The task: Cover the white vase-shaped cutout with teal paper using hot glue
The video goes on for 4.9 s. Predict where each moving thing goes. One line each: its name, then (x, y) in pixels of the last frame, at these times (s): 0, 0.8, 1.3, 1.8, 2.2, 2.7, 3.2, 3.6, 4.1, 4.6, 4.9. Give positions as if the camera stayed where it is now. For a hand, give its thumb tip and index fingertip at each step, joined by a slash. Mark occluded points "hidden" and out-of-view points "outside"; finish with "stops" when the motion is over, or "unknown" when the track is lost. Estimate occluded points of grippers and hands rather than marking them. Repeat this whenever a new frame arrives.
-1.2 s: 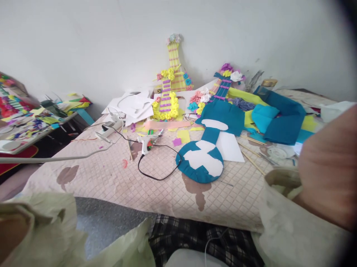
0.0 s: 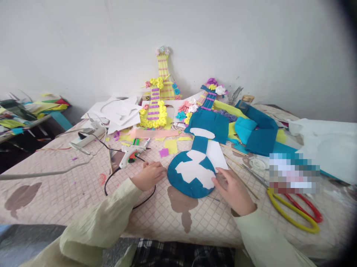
white vase-shaped cutout covered with teal paper: (197, 156) (202, 118) (203, 127) (206, 125) (206, 123) (203, 125) (200, 127) (203, 129) (202, 129) stops
left hand: (166, 174)/(167, 175) (179, 145)/(184, 143) (175, 149)/(176, 153) (172, 148)/(171, 144) (175, 151)/(174, 148) (178, 151)/(172, 150) (181, 156)/(169, 155) (179, 152)/(174, 153) (184, 160)/(174, 156) (179, 151)/(178, 156) (180, 152)/(176, 159)
right hand: (212, 179)/(212, 170) (222, 134)/(223, 127) (218, 143)/(222, 135) (218, 144)/(222, 136) (220, 143)/(224, 135) (218, 143)/(222, 135) (218, 144)/(221, 136) (220, 144)/(222, 136) (220, 144)/(222, 136) (218, 144)/(219, 136) (218, 145)/(219, 136)

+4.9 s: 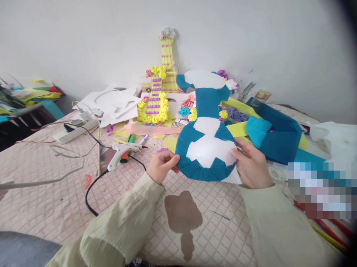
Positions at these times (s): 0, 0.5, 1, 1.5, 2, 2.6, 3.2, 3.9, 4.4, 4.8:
white vase-shaped cutout covered with teal paper: (207, 129) (206, 130) (204, 132) (206, 128) (205, 127) (204, 128) (202, 133) (206, 132) (204, 134) (202, 135)
left hand: (184, 157)/(178, 164) (175, 150)/(177, 158) (175, 149)/(179, 153) (174, 150)/(174, 159) (182, 155)/(177, 156) (180, 152)/(177, 156) (184, 156)/(179, 164) (188, 164)/(186, 161) (188, 162)/(185, 164) (189, 164)/(186, 167)
right hand: (230, 149)/(232, 138) (228, 149)/(228, 140) (224, 151)/(226, 143) (229, 151)/(232, 140) (229, 150)/(233, 140) (229, 150)/(233, 140) stops

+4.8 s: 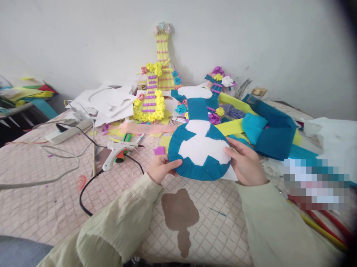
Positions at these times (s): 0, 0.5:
left hand: (185, 162)/(182, 165) (180, 153)/(178, 165)

